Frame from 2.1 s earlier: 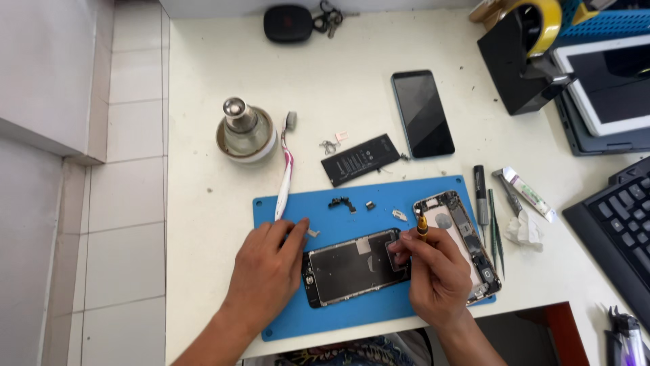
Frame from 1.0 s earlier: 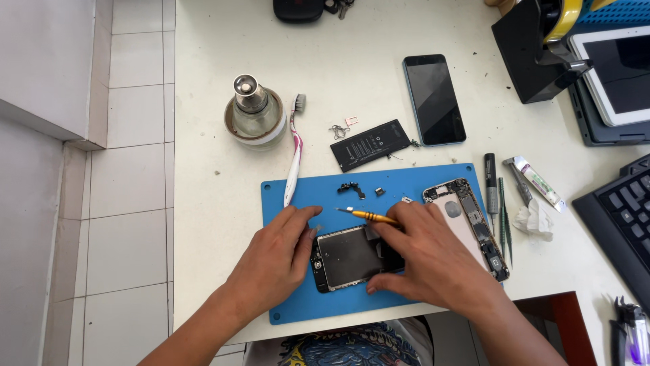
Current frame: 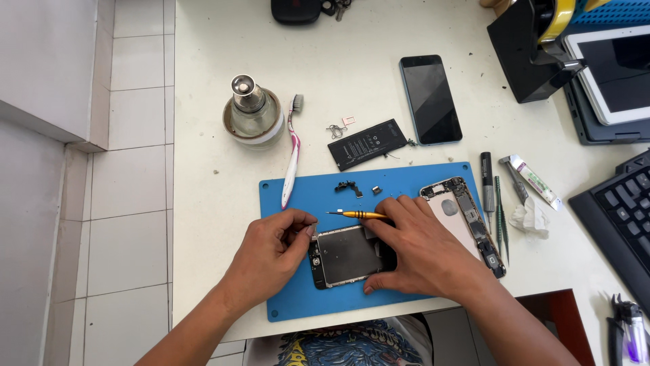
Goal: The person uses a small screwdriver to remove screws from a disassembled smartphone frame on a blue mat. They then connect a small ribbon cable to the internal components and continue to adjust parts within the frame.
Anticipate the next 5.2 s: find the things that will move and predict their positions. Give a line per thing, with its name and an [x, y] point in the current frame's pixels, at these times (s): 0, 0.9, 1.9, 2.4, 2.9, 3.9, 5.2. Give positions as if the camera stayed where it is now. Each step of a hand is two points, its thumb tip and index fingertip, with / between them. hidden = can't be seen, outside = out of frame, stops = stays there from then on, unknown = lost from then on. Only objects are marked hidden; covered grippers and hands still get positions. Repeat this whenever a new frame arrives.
small gold screwdriver: [368, 216] [369, 212] [418, 191] [416, 191] [455, 187] [376, 218] [385, 215]
small silver metal bracket: [314, 235] [310, 246] [283, 217] [293, 217] [296, 226] [349, 233] [350, 227]
left hand: [310, 230]/[316, 227] [304, 246]/[308, 255] [286, 216]/[290, 211] [290, 217]/[300, 210] [296, 223]/[302, 216] [339, 222]/[347, 220] [340, 228]/[351, 220]
right hand: [364, 293]/[363, 223] [360, 287]/[369, 226] [399, 231]/[398, 199] [399, 232]/[397, 200] [433, 218]/[434, 193] [354, 246]/[355, 228] [359, 236]/[366, 226]

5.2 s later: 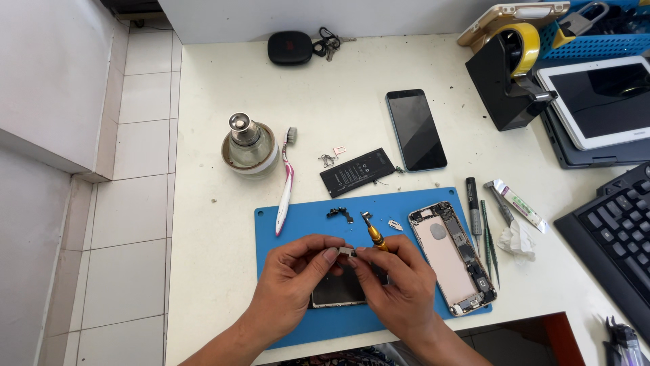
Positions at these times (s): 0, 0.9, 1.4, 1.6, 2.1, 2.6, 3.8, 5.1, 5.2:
small gold screwdriver: [378, 239] [369, 225] [354, 226] [352, 228] [351, 229] [337, 232] [354, 230] [351, 243] [346, 247]
small silver metal bracket: [345, 251] [343, 251] [332, 260] [330, 257] [334, 260] [326, 260] [313, 278] stops
left hand: [335, 252]/[346, 244] [335, 252]/[347, 246] [325, 251]/[335, 259] [321, 245]/[331, 254] [327, 261]/[337, 269] [323, 273]/[324, 248] [312, 289]/[313, 269] [309, 290]/[315, 283] [307, 289]/[313, 285]
right hand: [354, 260]/[360, 250] [349, 259]/[352, 253] [344, 257]/[339, 255] [343, 259]/[336, 251] [342, 258]/[341, 262] [334, 253]/[334, 265] [343, 251]/[334, 245] [342, 268]/[333, 256] [335, 275]/[329, 263]

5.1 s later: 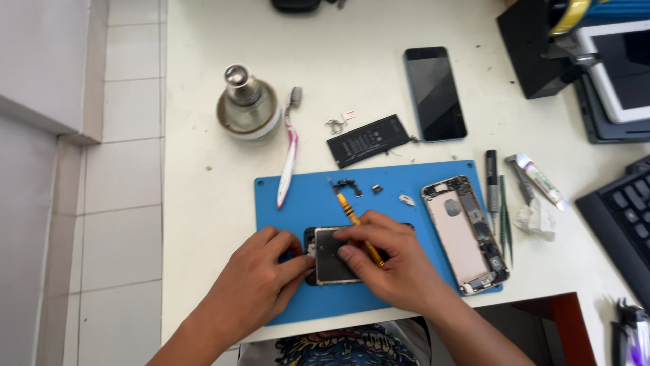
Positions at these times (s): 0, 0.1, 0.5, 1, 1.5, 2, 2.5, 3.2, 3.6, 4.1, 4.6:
small gold screwdriver: [355, 221] [349, 225] [354, 234] [477, 204] [455, 217] [454, 217] [446, 216] [391, 219] [387, 221] stops
left hand: [307, 268]/[314, 262] [306, 267]/[313, 263] [323, 245]/[325, 235] [387, 194]/[388, 188] [393, 189]/[387, 193] [393, 188]/[383, 195] [386, 165]/[377, 180] [341, 178]/[342, 194] [342, 181]/[346, 194] [345, 181]/[349, 194] [341, 177]/[353, 191]
right hand: [344, 247]/[335, 234] [337, 255]/[331, 242] [363, 261]/[345, 247] [469, 232]/[471, 215] [452, 243]/[449, 226] [448, 241]/[448, 225] [440, 244]/[440, 225] [395, 235]/[397, 217] [387, 235]/[391, 218] [387, 233]/[389, 218] [389, 230]/[389, 212]

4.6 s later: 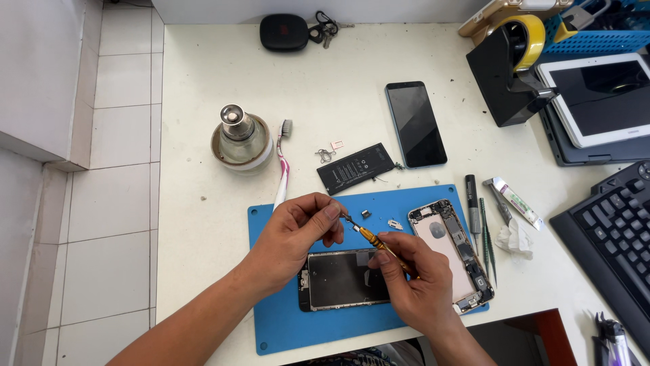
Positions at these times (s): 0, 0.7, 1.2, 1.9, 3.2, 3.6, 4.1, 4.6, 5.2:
small gold screwdriver: [379, 244] [373, 261] [357, 271] [356, 268] [341, 274] [341, 271] [344, 270] [343, 273] [342, 276]
left hand: [337, 207]/[348, 219] [298, 308]/[296, 278] [308, 312]/[311, 279] [327, 324]/[314, 277] [322, 329]/[313, 284] [322, 331]/[312, 285] [322, 328]/[311, 283] [297, 309]/[299, 286] [288, 295]/[301, 280]
right hand: [383, 255]/[382, 238] [380, 274]/[377, 256] [363, 284]/[360, 266] [365, 280]/[364, 265] [354, 289]/[344, 274] [351, 281]/[347, 270] [354, 280]/[350, 269] [354, 282]/[349, 273] [353, 286]/[350, 276]

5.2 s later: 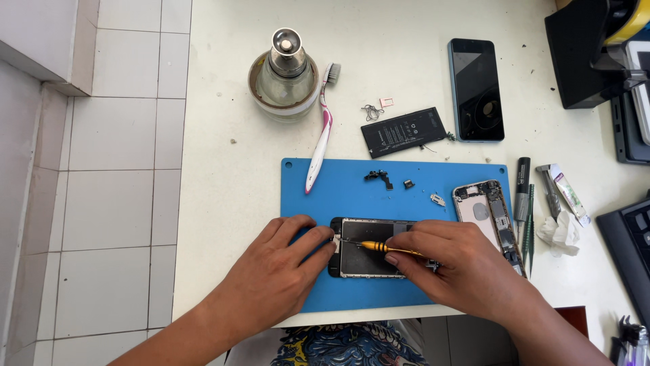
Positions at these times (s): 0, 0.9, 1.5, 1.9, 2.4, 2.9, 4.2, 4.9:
small gold screwdriver: [380, 247] [373, 257] [369, 258] [368, 258] [367, 258] [364, 257] [343, 257] hidden
right hand: [392, 259]/[389, 249] [382, 268]/[379, 259] [379, 267]/[376, 258] [377, 269]/[372, 258] [375, 267]/[372, 257] [373, 268]/[371, 258] [364, 279]/[354, 270] [359, 263]/[351, 267]

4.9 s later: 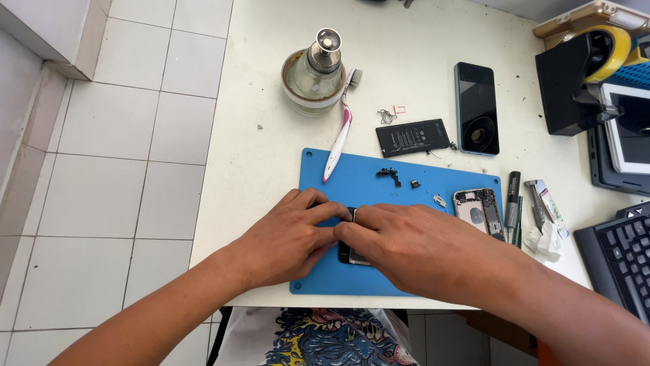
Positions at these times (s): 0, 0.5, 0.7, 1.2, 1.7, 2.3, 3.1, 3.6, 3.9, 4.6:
small gold screwdriver: hidden hidden hidden hidden hidden hidden [423, 240] [411, 242] [408, 244] [387, 246]
left hand: [334, 243]/[343, 237] [335, 243]/[344, 239] [335, 243]/[346, 237] [334, 243]/[349, 233] [336, 243]/[346, 241] [339, 242]/[349, 233] [347, 247]/[356, 230] [349, 259]/[353, 235] [352, 259]/[350, 232] [351, 258]/[350, 230]
right hand: [374, 247]/[367, 249] [362, 244]/[376, 247] [362, 249]/[364, 243] [356, 245]/[355, 237] [371, 245]/[350, 245] [357, 248]/[346, 241] [425, 247]/[421, 232] [412, 249]/[410, 236] [413, 250]/[411, 241] [393, 257]/[392, 251]

